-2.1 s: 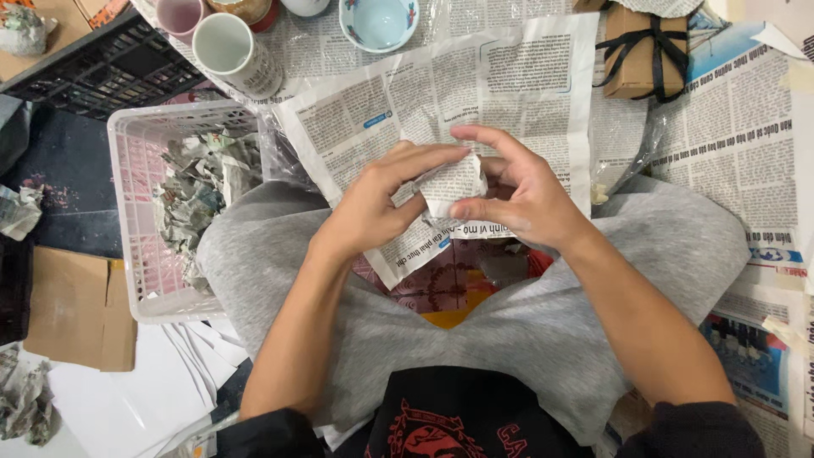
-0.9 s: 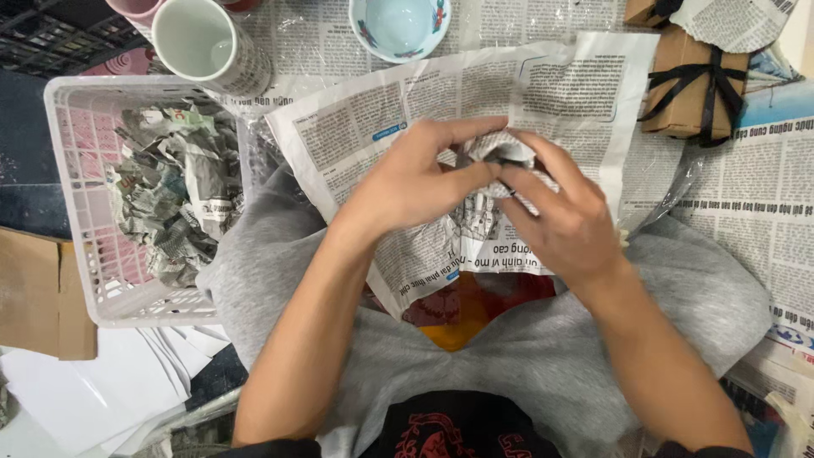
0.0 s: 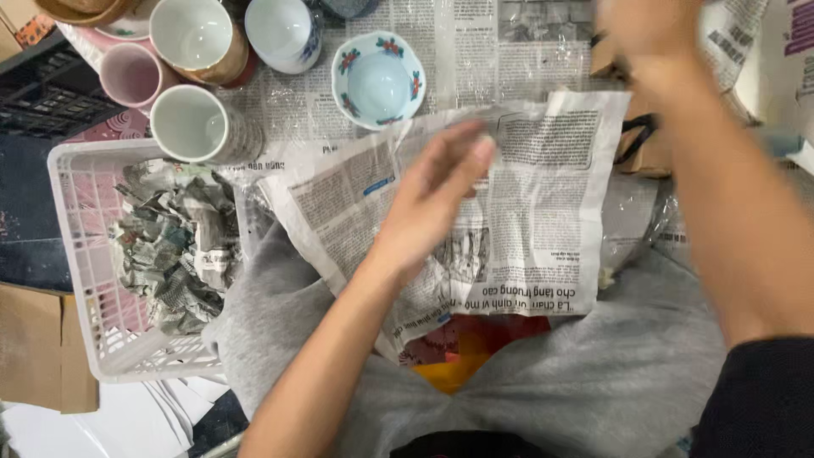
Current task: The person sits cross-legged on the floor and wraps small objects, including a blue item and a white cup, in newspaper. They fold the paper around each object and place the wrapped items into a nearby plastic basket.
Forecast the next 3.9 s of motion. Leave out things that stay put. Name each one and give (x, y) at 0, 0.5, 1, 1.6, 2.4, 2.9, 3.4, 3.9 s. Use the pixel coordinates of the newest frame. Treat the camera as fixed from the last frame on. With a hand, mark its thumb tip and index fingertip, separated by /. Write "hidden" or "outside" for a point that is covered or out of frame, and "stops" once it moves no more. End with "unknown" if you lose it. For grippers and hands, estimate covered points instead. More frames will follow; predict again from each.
newspaper sheet with colourful back: (464, 216) (464, 216) (464, 216) (449, 203) (452, 201) (449, 195) (450, 197) (446, 203)
left hand: (486, 150)/(482, 122) (478, 206)/(454, 159) (469, 269)/(453, 180) (405, 295)/(427, 185) (443, 304)/(431, 191) (401, 304)/(423, 187) (398, 313)/(417, 189) (403, 310)/(409, 188)

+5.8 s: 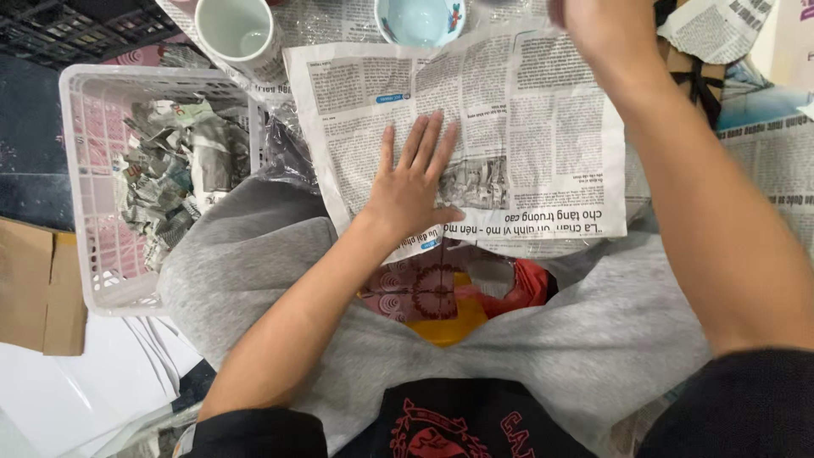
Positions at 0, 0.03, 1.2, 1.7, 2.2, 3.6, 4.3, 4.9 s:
newspaper sheet with colourful back: (460, 140) (460, 140) (497, 151) (520, 148) (483, 163) (468, 167) (482, 179) (470, 179)
blue-grey ceramic cup: (511, 9) (511, 9) (467, 136) hidden hidden hidden hidden hidden
left hand: (463, 221)/(449, 123) (463, 222)/(449, 120) (384, 142)/(360, 73) (468, 198)/(482, 169) (512, 201)/(477, 151) (461, 128)/(455, 120) (464, 148)/(479, 132) (453, 156)/(473, 133)
right hand: outside/(564, 19) outside/(564, 19) (532, 120)/(567, 89) (584, 83)/(608, 53) (509, 160)/(500, 144) (473, 179)/(477, 160) (485, 179)/(505, 121) (496, 167)/(495, 145)

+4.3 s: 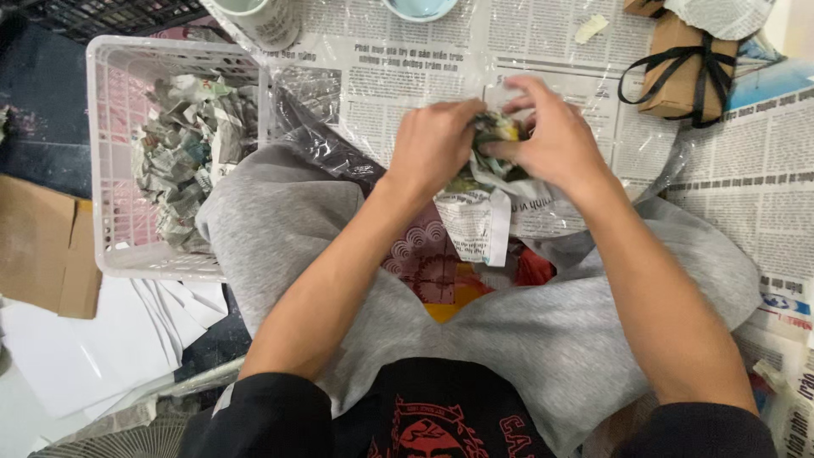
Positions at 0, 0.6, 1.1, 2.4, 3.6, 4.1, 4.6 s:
newspaper sheet with colourful back: (483, 155) (472, 156) (476, 155) (497, 99) (516, 109) (515, 104) (517, 113)
left hand: (465, 121)/(479, 105) (455, 130)/(475, 108) (461, 138)/(480, 108) (427, 99)/(443, 31) (510, 138)/(498, 61) (511, 145)/(499, 59) (491, 142)/(507, 70)
right hand: (485, 153)/(507, 95) (497, 141)/(496, 120) (478, 154)/(490, 113) (524, 124)/(536, 96) (513, 122)/(517, 119) (515, 120)/(529, 120) (520, 139)/(575, 62)

